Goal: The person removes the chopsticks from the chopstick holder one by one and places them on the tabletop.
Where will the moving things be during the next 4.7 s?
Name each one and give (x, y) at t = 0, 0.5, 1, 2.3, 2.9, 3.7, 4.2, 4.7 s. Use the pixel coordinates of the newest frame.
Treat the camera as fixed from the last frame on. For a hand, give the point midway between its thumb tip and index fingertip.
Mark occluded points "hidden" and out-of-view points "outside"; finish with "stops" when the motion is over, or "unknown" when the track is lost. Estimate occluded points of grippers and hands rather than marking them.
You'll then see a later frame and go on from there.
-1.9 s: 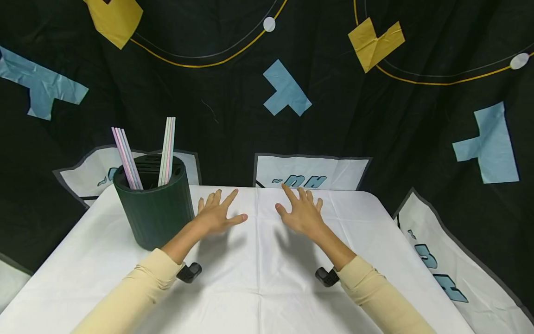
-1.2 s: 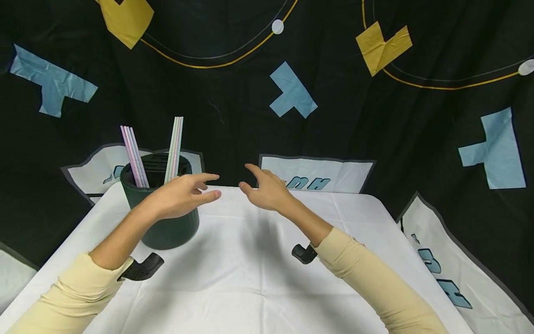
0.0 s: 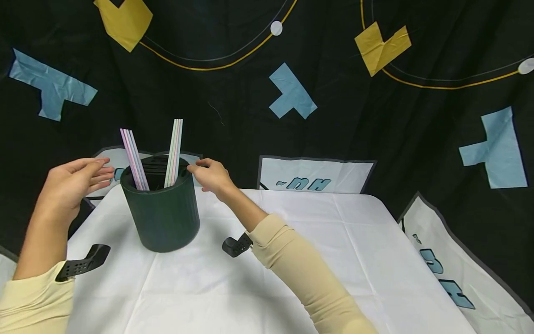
dark green cylindrical holder: (162, 206) (162, 205) (162, 205) (198, 208) (240, 208) (260, 208) stops
light blue straw-like chopstick: (178, 155) (178, 155) (178, 155) (221, 159) (265, 162) (288, 163) stops
pink straw-like chopstick: (176, 155) (175, 155) (176, 155) (218, 159) (262, 162) (285, 163) stops
left hand: (108, 159) (130, 168) (133, 168) (174, 172) (219, 173) (240, 174) stops
right hand: (193, 164) (189, 168) (187, 168) (225, 172) (266, 173) (287, 175) stops

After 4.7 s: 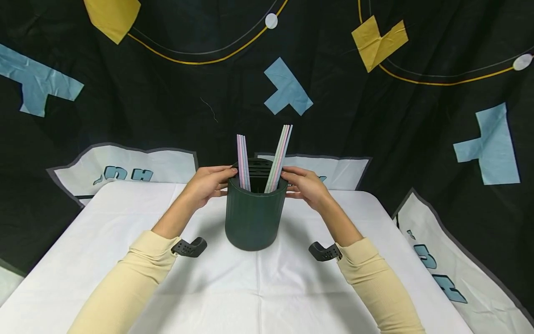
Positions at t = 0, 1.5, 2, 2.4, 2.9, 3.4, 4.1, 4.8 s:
light blue straw-like chopstick: (283, 161) (282, 160) (283, 159) (285, 153) (303, 132) (328, 143) (352, 188) (358, 225)
right hand: (283, 172) (283, 163) (284, 160) (288, 149) (311, 121) (334, 129) (356, 176) (357, 210)

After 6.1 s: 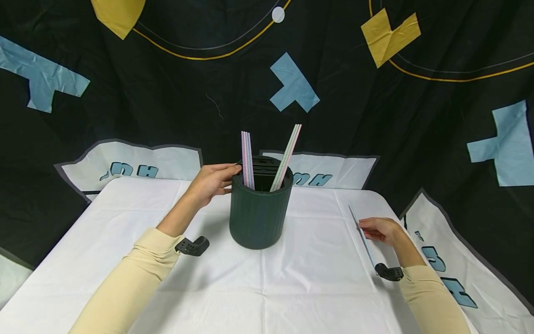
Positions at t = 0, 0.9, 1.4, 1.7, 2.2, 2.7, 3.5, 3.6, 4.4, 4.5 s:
pink straw-like chopstick: (290, 159) (290, 159) (290, 159) (290, 159) (290, 159) (290, 159) (290, 158) (291, 156) (337, 123) (341, 125)
right hand: (360, 225) (360, 227) (357, 210) (343, 193) (316, 167) (294, 161) (289, 164) (291, 161) (342, 116) (346, 117)

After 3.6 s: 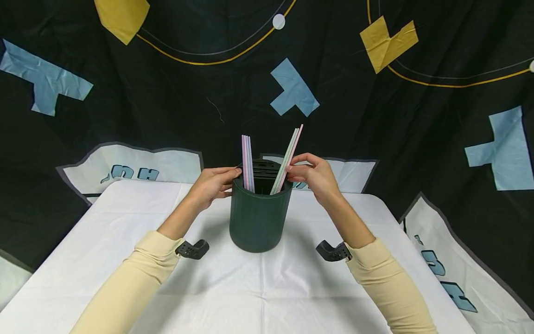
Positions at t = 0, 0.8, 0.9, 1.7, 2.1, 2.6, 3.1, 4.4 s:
pink straw-like chopstick: (291, 160) (336, 127) (340, 129) (364, 198) (361, 223) (359, 237) (358, 240) (357, 241)
right hand: (291, 165) (341, 120) (345, 121) (366, 186) (360, 210) (356, 223) (356, 228) (327, 178)

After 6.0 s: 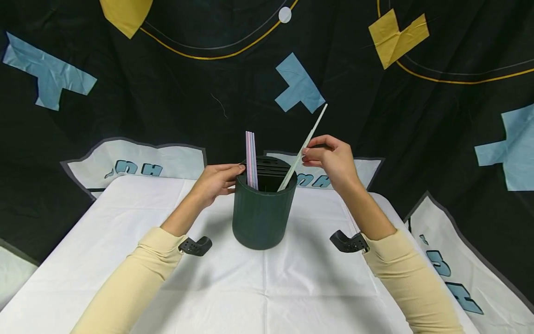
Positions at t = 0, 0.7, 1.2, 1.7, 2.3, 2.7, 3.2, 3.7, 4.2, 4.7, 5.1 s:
pale green straw-like chopstick: (304, 148) (342, 141) (355, 178) (354, 211) (354, 237) stops
right hand: (307, 147) (348, 133) (360, 166) (356, 200) (353, 222) (352, 225) (354, 226) (347, 206) (311, 165) (293, 167) (294, 165)

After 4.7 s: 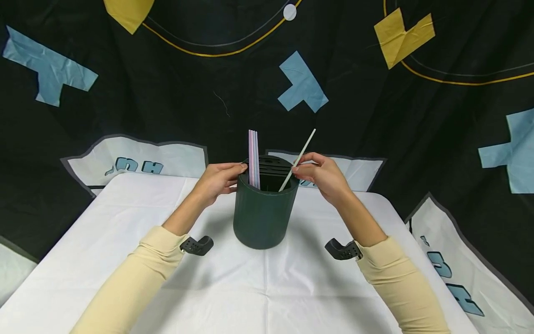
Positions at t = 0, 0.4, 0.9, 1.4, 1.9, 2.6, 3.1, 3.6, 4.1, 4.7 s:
pale green straw-like chopstick: (298, 161) (298, 158) (313, 148) (343, 137) (355, 167) (355, 213) (352, 230) (352, 238) stops
right hand: (296, 167) (297, 165) (317, 144) (350, 129) (361, 154) (356, 200) (351, 216) (350, 224) (350, 226) (347, 211)

